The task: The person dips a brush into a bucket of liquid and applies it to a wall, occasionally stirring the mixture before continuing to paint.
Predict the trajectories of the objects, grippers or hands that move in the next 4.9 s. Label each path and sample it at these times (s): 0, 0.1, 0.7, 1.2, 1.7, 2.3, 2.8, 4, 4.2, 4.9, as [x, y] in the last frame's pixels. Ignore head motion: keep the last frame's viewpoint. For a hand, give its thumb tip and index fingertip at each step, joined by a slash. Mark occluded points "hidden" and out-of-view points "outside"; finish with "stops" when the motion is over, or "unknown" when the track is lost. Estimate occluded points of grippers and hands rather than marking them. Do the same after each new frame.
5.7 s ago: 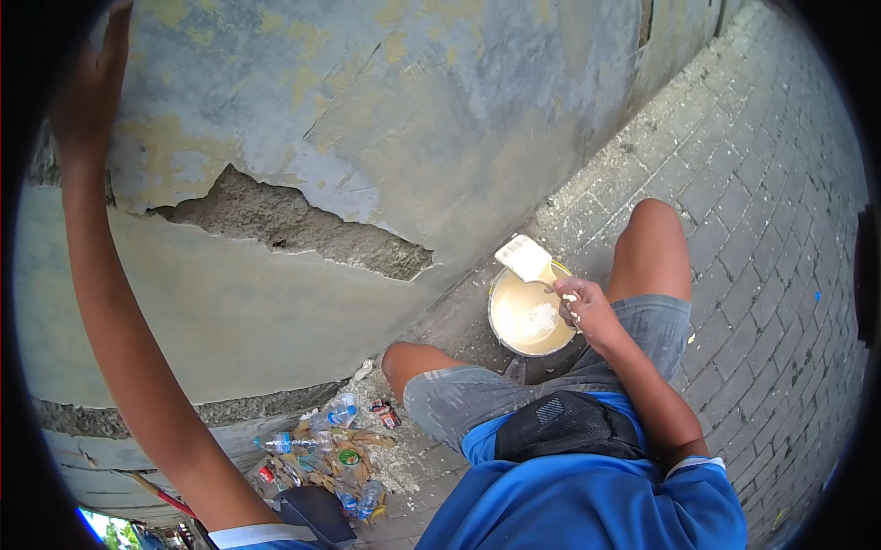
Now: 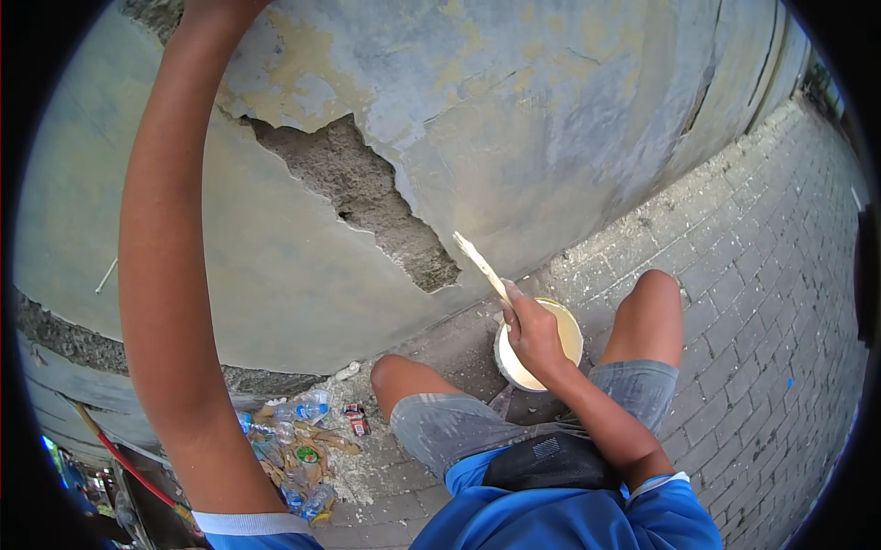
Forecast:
wide paintbrush with wooden handle: [487, 272] [486, 248] [457, 221] [473, 205] [482, 210] [479, 240] [491, 244] [489, 257] [508, 178] [471, 198]
right hand: [505, 307]/[507, 274] [503, 292]/[505, 256] [500, 266]/[488, 229] [493, 238]/[491, 211] [487, 260]/[492, 226] [481, 285]/[488, 253] [485, 283]/[489, 253] [508, 288]/[506, 261] [510, 237]/[515, 202] [491, 242]/[478, 200]

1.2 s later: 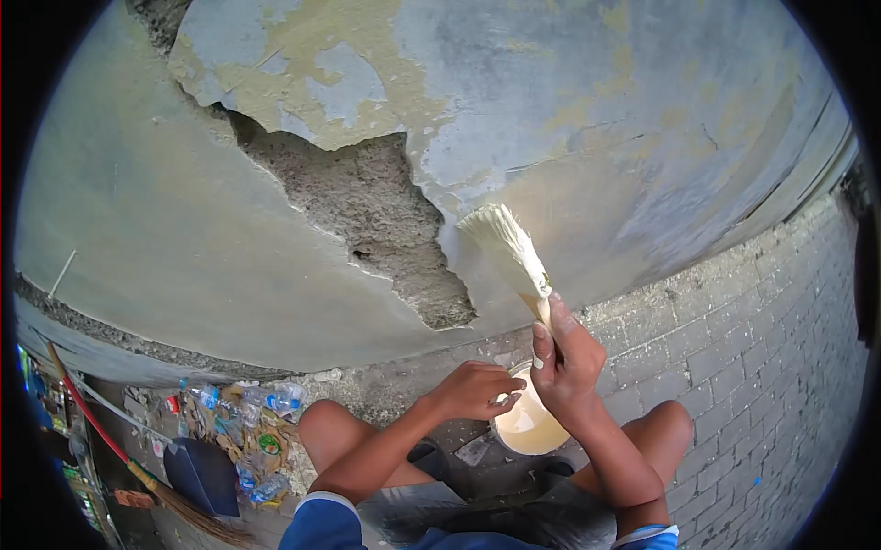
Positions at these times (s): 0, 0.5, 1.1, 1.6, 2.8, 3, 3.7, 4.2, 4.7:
wide paintbrush with wooden handle: [527, 279] [538, 292] [520, 321] [535, 333] [522, 332] [588, 272] [539, 292] [544, 260] [518, 256]
left hand: [511, 399]/[519, 387] [467, 453]/[487, 430] [458, 481]/[483, 450] [452, 487]/[479, 457] [461, 494]/[489, 465] [460, 498]/[490, 470] [465, 491]/[497, 472] stops
right hand: [539, 325]/[548, 295] [525, 352]/[547, 320] [508, 372]/[528, 342] [514, 372]/[531, 346] [532, 371]/[542, 346] [565, 344]/[588, 307] [543, 350]/[554, 313] [532, 340]/[544, 297] [527, 338]/[534, 296]

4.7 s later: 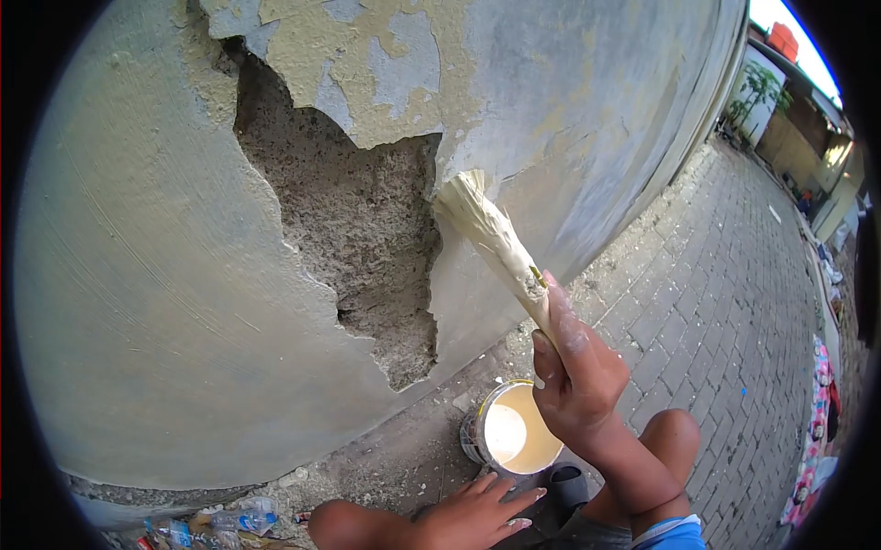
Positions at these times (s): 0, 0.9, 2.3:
wide paintbrush with wooden handle: [513, 265] [583, 290] [518, 224]
left hand: [523, 527]/[539, 493] [522, 533]/[538, 499] outside/[559, 518]
right hand: [540, 342]/[552, 291] [576, 360]/[598, 315] [526, 323]/[553, 266]

